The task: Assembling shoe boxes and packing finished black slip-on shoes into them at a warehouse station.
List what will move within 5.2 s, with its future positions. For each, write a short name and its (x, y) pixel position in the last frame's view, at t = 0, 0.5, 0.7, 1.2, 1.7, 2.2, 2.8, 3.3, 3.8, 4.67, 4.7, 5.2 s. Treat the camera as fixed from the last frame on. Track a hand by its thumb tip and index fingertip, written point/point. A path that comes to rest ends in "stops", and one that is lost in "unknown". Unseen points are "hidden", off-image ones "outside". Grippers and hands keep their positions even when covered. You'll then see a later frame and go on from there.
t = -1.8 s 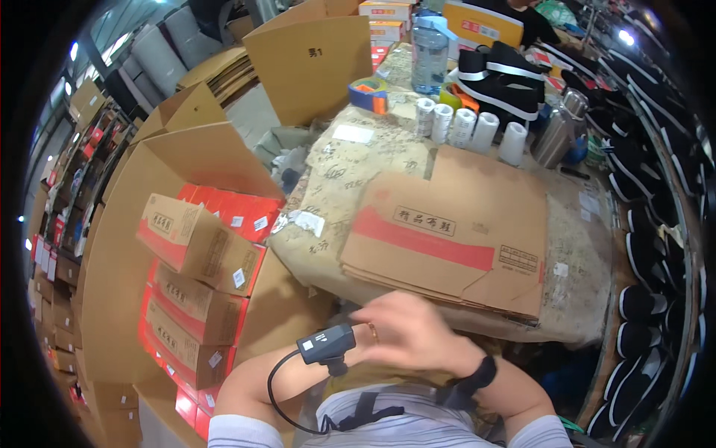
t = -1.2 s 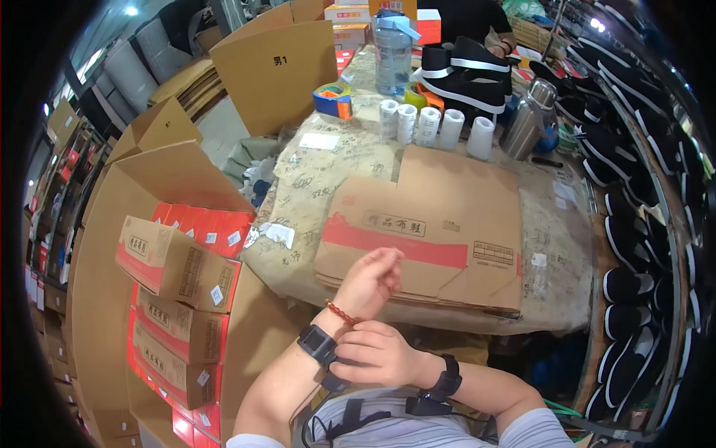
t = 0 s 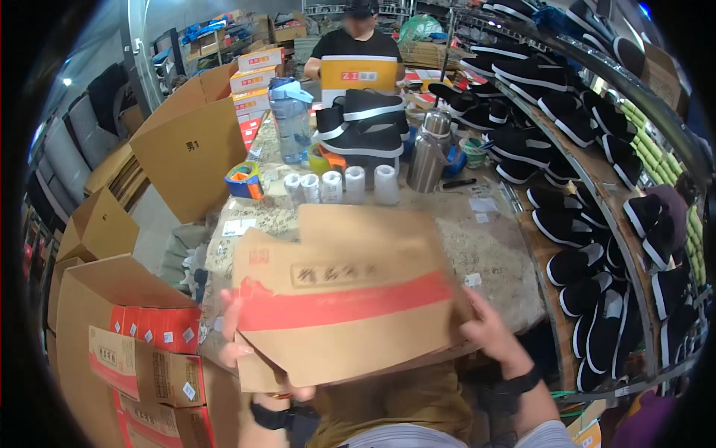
brown shoe box with red stripe: (345, 302) (364, 273) (372, 268) (371, 301) (371, 286) (376, 292) (344, 284) (344, 284) (344, 284) (365, 283) (363, 283) (355, 284)
black slip-on shoe: (605, 332) (605, 332) (605, 332) (605, 332) (605, 332) (611, 319) (437, 287) (396, 255) (357, 287) (370, 307) (370, 307) hidden
black slip-on shoe: (628, 330) (628, 330) (628, 330) (628, 330) (628, 330) (633, 323) (503, 320) (470, 319) (465, 288) (367, 292) (367, 292) hidden
left hand: (311, 391)/(237, 320) (290, 266)/(276, 235) (293, 279)/(263, 228) (293, 300)/(280, 260) (316, 289)/(319, 258) (338, 286)/(331, 261) (374, 316)/(381, 295) (320, 286)/(331, 258) (288, 300)/(328, 280) (288, 287)/(282, 263) (283, 295)/(284, 274) (327, 323)/(328, 258)
right hand: (455, 328)/(462, 289) (380, 266)/(382, 269) (467, 210)/(462, 206) (413, 272)/(425, 229) (602, 287)/(617, 284) (625, 318)/(626, 323) (480, 310)/(466, 293) (460, 303)/(440, 294) (446, 275)/(421, 272) (425, 249)/(424, 230) (434, 244)/(432, 227) (411, 304)/(380, 250)

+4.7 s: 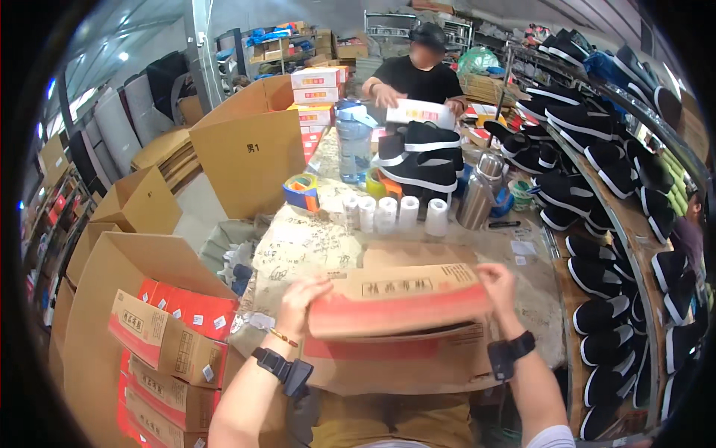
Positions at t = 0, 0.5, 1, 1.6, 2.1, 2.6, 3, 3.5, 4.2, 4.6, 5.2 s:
brown shoe box with red stripe: (399, 305) (392, 305) (395, 323) (176, 268) (189, 300) stops
brown shoe box with red stripe: hidden hidden hidden (376, 323) (376, 323) (392, 325) (461, 327) (411, 291) (436, 300) (420, 312) (421, 303)
black slip-on shoe: (602, 314) (602, 314) (602, 314) (602, 314) (602, 314) (602, 314) (602, 314) (602, 314) (602, 314) (602, 314) (483, 325)
black slip-on shoe: (607, 345) (607, 345) (607, 345) (607, 345) (607, 345) (607, 345) (607, 345) (607, 345) (607, 345) (614, 337) (556, 330)
left hand: (322, 303)/(327, 285) (359, 335)/(371, 277) (356, 361)/(342, 330) (174, 372)/(159, 354) (201, 372)/(178, 357) (295, 375)/(277, 349) (320, 318)/(312, 274) (331, 283)/(320, 246) (339, 278)/(341, 249) (371, 308)/(376, 277) (474, 360)/(469, 331)
right hand: (469, 279)/(469, 263) (439, 330)/(420, 278) (481, 322)/(465, 308) (214, 272)/(210, 278) (350, 312)/(344, 306) (467, 371)/(488, 341) (531, 333)/(517, 311) (431, 281)/(428, 270) (477, 298)/(486, 269) (597, 314)/(618, 309) (541, 324)/(528, 319)

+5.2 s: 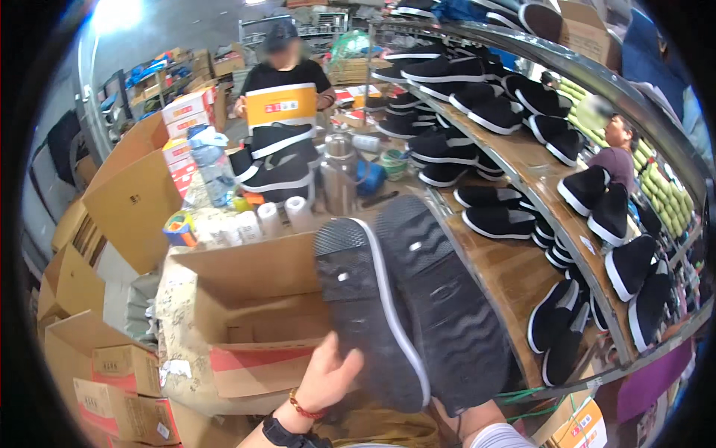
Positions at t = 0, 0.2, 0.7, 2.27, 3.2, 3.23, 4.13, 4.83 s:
brown shoe box with red stripe: (263, 308) (263, 308) (263, 308) (285, 340) (192, 354) (185, 356) outside (117, 445)
black slip-on shoe: (369, 314) (287, 263) (285, 337) hidden hidden hidden hidden hidden
black slip-on shoe: (445, 302) (406, 305) (331, 258) hidden hidden hidden hidden hidden
left hand: (361, 357)/(352, 326) (266, 326)/(239, 297) (297, 351)/(307, 335) (301, 382)/(293, 335) (221, 415)/(172, 358) (211, 420)/(166, 367) unknown
right hand: (437, 294)/(419, 293) (406, 310)/(381, 307) (343, 286)/(336, 271) (368, 315)/(366, 276) (316, 323)/(275, 324) (313, 323)/(275, 322) (367, 303)/(355, 310) (385, 341)/(391, 314)

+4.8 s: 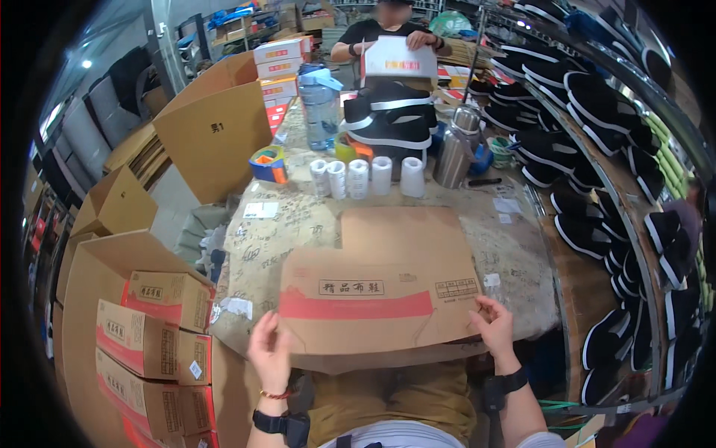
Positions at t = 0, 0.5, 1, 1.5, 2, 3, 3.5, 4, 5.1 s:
brown shoe box with red stripe: (378, 289) (385, 277) (384, 259) (382, 290) (389, 280) (386, 262) (379, 260) (398, 269) (333, 291)
black slip-on shoe: (607, 336) (607, 336) (607, 336) (607, 336) (607, 336) (405, 279) (377, 289) hidden hidden
black slip-on shoe: (604, 375) (604, 375) (604, 375) (604, 375) (604, 375) (516, 302) (373, 253) hidden hidden
left hand: (292, 338)/(269, 313) (287, 273)/(300, 246) (319, 273)/(289, 218) (316, 292)/(316, 259) (330, 270)/(339, 241) (368, 301)/(379, 282) (294, 249)/(304, 239) (313, 267)/(316, 258) (334, 354)/(281, 326)
right hand: (464, 321)/(475, 296) (558, 298)/(509, 256) (468, 231)/(472, 216) (437, 268)/(438, 236) (558, 302)/(564, 290) (515, 294)/(488, 280) (443, 250)/(440, 246) (466, 233)/(471, 211) (442, 301)/(410, 295)

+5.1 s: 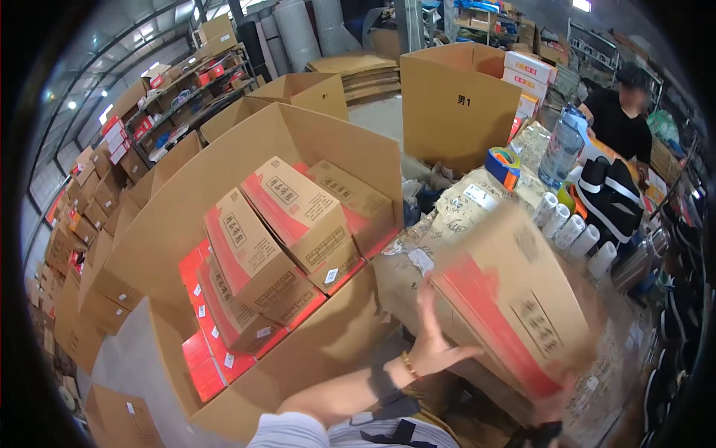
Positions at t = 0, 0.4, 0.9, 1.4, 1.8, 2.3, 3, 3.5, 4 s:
brown shoe box with red stripe: (517, 308) (211, 221) (238, 238) (242, 231) stops
brown shoe box with red stripe: hidden (520, 327) (520, 327) (525, 328) (553, 330) (558, 310) (552, 331) (573, 321) (548, 284)
left hand: (481, 355)/(475, 306) (189, 267)/(210, 241) (178, 238)/(186, 228) (447, 333)/(449, 302) (500, 376)/(506, 301) (523, 256)/(521, 245) (521, 302)/(533, 277) (534, 284)/(543, 255) (516, 321)/(514, 310)
right hand: (568, 373)/(550, 352) (426, 356)/(418, 323) (505, 381)/(500, 374) (527, 402)/(564, 380) (551, 403)/(579, 378) (578, 313)/(573, 320) (594, 336)/(607, 314) (601, 354)/(606, 347) (660, 389)/(658, 394)

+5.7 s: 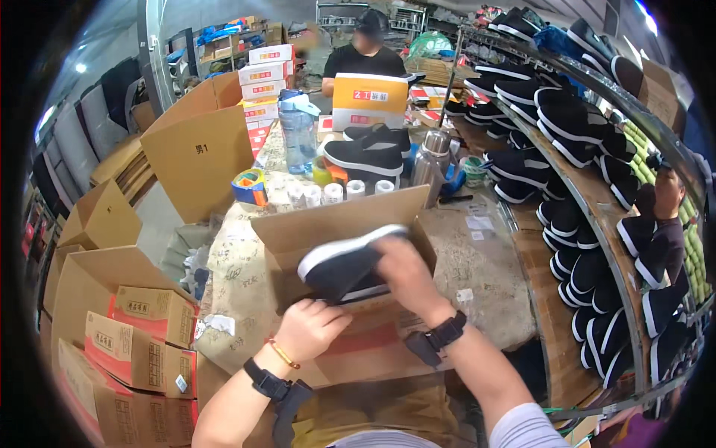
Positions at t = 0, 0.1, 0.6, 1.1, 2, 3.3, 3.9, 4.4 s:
brown shoe box with red stripe: (347, 263) (347, 263) (358, 280) (349, 279) (289, 279) hidden hidden hidden
brown shoe box with red stripe: hidden hidden hidden hidden (285, 356) (364, 315) (398, 318) (359, 282)
left hand: (337, 325)/(345, 320) (299, 296)/(303, 286) (276, 281)/(275, 267) (325, 317)/(321, 260) (306, 378)/(241, 377) (283, 377)/(262, 349) (274, 290)/(281, 263) (307, 297)/(280, 247)
right hand: (386, 268)/(379, 257) (396, 273)/(390, 267) (434, 240)/(432, 233) (398, 298)/(370, 253) (384, 288)/(351, 287) (426, 355)/(443, 322) (493, 293)/(489, 281) (402, 277)/(398, 267)

